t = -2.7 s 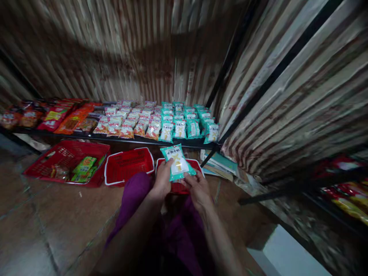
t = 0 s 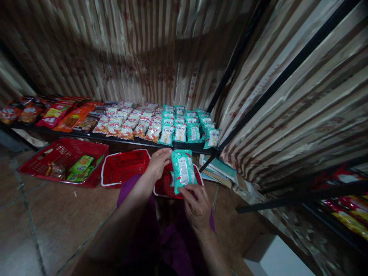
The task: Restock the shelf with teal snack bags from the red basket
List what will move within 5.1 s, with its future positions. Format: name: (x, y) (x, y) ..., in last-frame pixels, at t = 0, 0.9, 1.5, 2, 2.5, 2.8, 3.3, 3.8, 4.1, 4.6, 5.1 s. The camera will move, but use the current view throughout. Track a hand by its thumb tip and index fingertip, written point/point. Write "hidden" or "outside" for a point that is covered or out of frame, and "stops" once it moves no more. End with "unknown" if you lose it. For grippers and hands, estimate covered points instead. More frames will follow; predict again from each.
teal snack bag: (183, 170) (183, 179) (190, 170) (189, 172) (187, 172) (190, 172) (182, 164) (182, 166) (180, 170) (178, 172) (176, 172)
left hand: (174, 150)/(171, 151) (178, 158)/(174, 156) (183, 176)/(179, 172) (184, 173)/(178, 174) (180, 171)/(175, 175) (183, 174)/(180, 174) (178, 170)/(173, 171) (175, 166)/(172, 164) (173, 154)/(168, 154) (173, 154)/(166, 156) (175, 157)/(168, 160)
right hand: (187, 193)/(178, 189) (198, 168)/(194, 167) (200, 158)/(202, 160) (200, 158)/(201, 160) (198, 158)/(197, 160) (198, 159)/(200, 161) (193, 166)/(191, 164) (191, 178)/(193, 175) (189, 181)/(191, 178) (192, 184)/(192, 168) (169, 192)/(181, 171)

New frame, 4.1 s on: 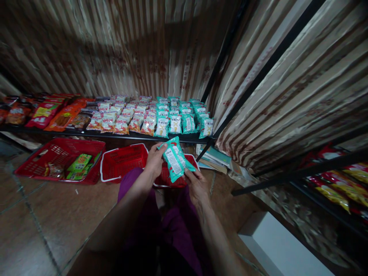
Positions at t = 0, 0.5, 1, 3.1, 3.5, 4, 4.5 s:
teal snack bag: (175, 159) (174, 161) (172, 162) (188, 161) (193, 139) (194, 126) (194, 125)
left hand: (168, 144)/(164, 144) (169, 144)/(162, 147) (171, 148)/(164, 151) (186, 163)/(183, 161) (187, 143)/(183, 138) (190, 133)/(188, 126) (191, 132)/(187, 124)
right hand: (185, 169)/(187, 166) (187, 171)/(187, 156) (166, 181)/(177, 160) (192, 165)/(191, 161) (195, 143)/(197, 140) (198, 131)/(201, 126) (195, 132)/(199, 125)

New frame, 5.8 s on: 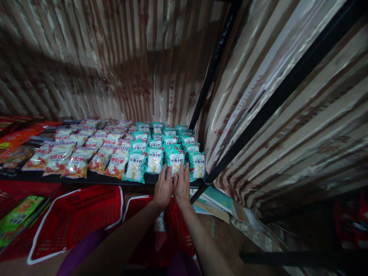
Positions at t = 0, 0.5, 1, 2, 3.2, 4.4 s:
left hand: (171, 178)/(171, 167) (170, 183)/(174, 172) (170, 182)/(172, 169) (171, 183)/(174, 171) (170, 189)/(173, 176) unknown
right hand: (176, 175)/(183, 164) (175, 174)/(180, 162) (173, 170)/(175, 158) (175, 172)/(178, 160) (176, 182)/(176, 170) unknown

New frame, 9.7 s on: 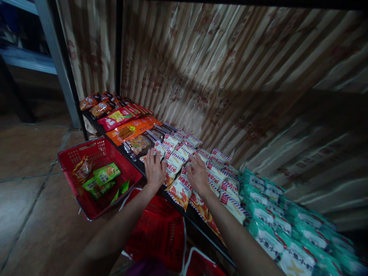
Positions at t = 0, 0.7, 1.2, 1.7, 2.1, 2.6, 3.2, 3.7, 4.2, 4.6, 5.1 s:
left hand: (162, 161)/(160, 153) (152, 159)/(150, 152) (151, 159)/(149, 152) (151, 160)/(151, 153) (153, 160)/(153, 152) (149, 159)/(146, 150) (146, 158)/(139, 152) (147, 158)/(142, 152) (147, 158)/(143, 152) (147, 158)/(142, 151) (145, 161)/(143, 152)
right hand: (189, 163)/(188, 155) (170, 144)/(168, 143) (174, 143)/(173, 138) (173, 141)/(176, 142) (175, 140)/(176, 142) (151, 141)/(152, 139) (156, 139)/(157, 136) (163, 135)/(161, 134) (159, 133)/(161, 137) (158, 132)/(160, 133) (179, 145)/(178, 142)

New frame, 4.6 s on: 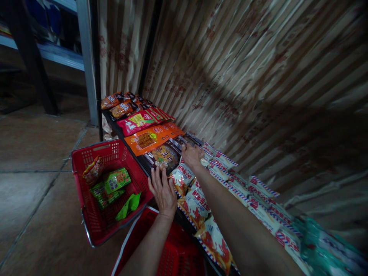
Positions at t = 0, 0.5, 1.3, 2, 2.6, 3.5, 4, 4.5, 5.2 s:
left hand: (169, 179)/(164, 168) (167, 182)/(166, 169) (206, 230)/(205, 206) (211, 244)/(215, 225) (213, 244)/(223, 234) (211, 243)/(229, 235) (215, 253)/(227, 237) (203, 226)/(206, 208) (207, 227)/(209, 207)
right hand: (185, 146)/(185, 147) (214, 170)/(211, 163) (218, 258)/(218, 234) (230, 252)/(225, 228) (231, 262)/(229, 233) outside/(244, 262) outside/(240, 260) (224, 255)/(218, 231) (221, 252)/(222, 228)

